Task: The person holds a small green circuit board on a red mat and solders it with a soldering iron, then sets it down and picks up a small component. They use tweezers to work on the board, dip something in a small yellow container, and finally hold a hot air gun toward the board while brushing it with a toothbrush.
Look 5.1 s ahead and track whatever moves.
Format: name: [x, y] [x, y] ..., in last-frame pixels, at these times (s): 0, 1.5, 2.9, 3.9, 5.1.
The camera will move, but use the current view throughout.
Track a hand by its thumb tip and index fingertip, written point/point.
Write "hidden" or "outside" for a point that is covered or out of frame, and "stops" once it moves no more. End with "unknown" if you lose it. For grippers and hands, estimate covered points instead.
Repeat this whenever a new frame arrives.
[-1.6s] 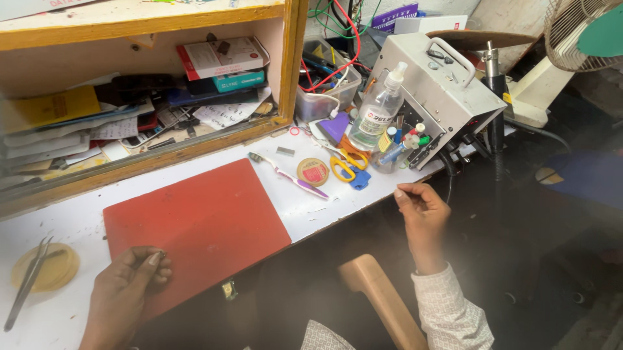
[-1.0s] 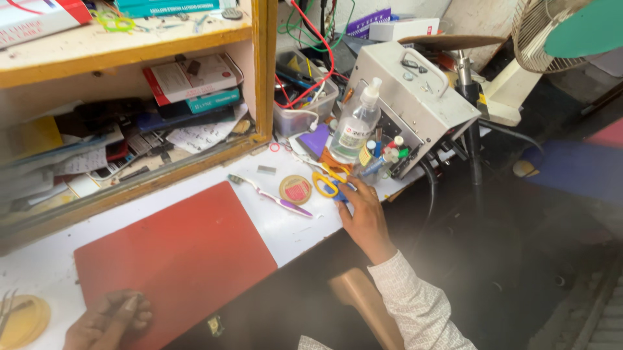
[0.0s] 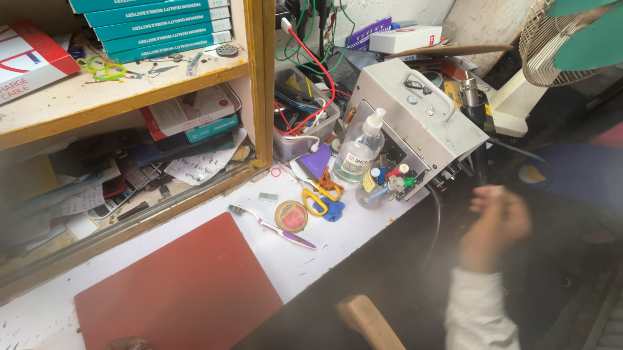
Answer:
black soldering iron: hidden hidden outside [294, 266] [291, 266]
small metal electronic component: hidden [154, 337] hidden [172, 319] [172, 321]
left hand: [146, 320]/[145, 320] [145, 345]/[156, 338] [161, 346]/[148, 328] [165, 329]/[172, 324] [165, 328]/[175, 324]

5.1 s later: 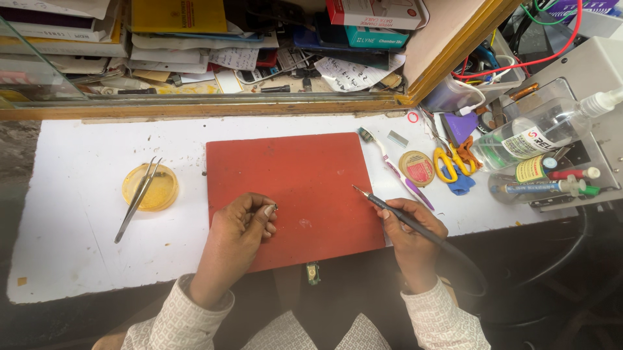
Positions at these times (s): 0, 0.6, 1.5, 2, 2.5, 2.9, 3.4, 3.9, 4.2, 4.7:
black soldering iron: [397, 214] [408, 203] [337, 233] [330, 229] stops
right hand: [386, 212]/[389, 202] [411, 205]/[407, 199] [328, 233]/[330, 225] [323, 231]/[325, 220] stops

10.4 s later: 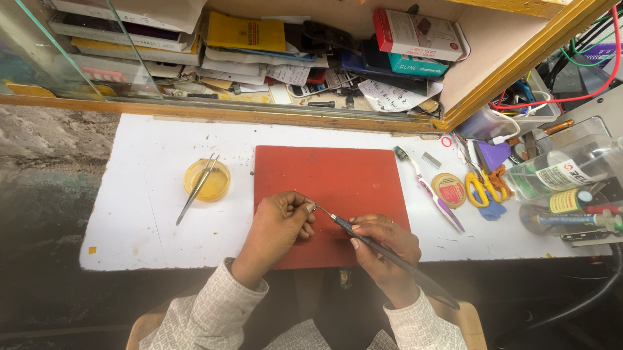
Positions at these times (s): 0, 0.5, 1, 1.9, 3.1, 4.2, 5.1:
black soldering iron: [364, 238] [364, 239] [364, 239] [423, 210] [408, 225] [384, 218] [385, 251]
right hand: [355, 239]/[357, 229] [353, 239]/[356, 229] [353, 239]/[356, 230] [409, 205]/[412, 197] [417, 227]/[409, 218] [389, 223]/[389, 215] [379, 249]/[379, 240]

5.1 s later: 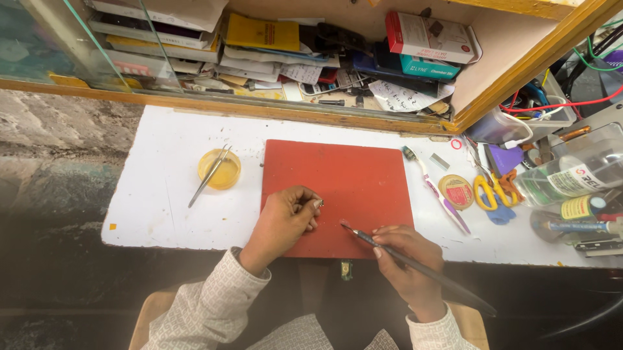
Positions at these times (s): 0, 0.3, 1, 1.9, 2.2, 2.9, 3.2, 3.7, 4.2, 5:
black soldering iron: [386, 249] [400, 245] [372, 224] [367, 226] stops
right hand: [380, 247]/[381, 237] [393, 243]/[393, 235] [364, 224]/[366, 213] [357, 226]/[361, 216] stops

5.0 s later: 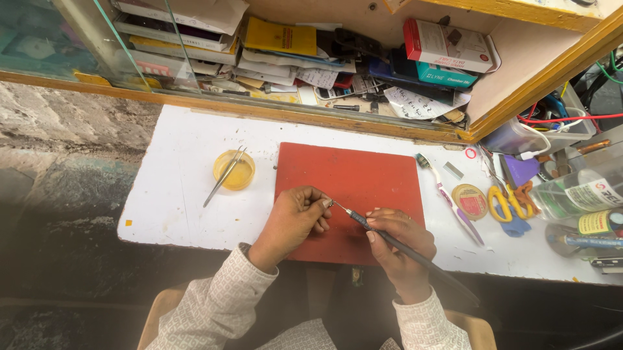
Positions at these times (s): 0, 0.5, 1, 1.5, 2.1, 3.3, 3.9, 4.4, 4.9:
black soldering iron: [379, 231] [398, 235] hidden hidden outside outside hidden hidden hidden
small metal electronic component: [331, 202] [327, 202] [318, 203] [306, 201] [290, 197] [286, 198] [293, 199] [300, 200] [325, 288]
left hand: [327, 200]/[329, 206] [323, 201]/[325, 204] [313, 203]/[316, 207] [302, 201]/[304, 204] [287, 197]/[286, 197] [286, 195]/[285, 197] [288, 199]/[290, 198] [294, 204]/[297, 200] [316, 288]/[322, 285]
right hand: [370, 232]/[373, 222] [393, 236]/[395, 227] outside unknown

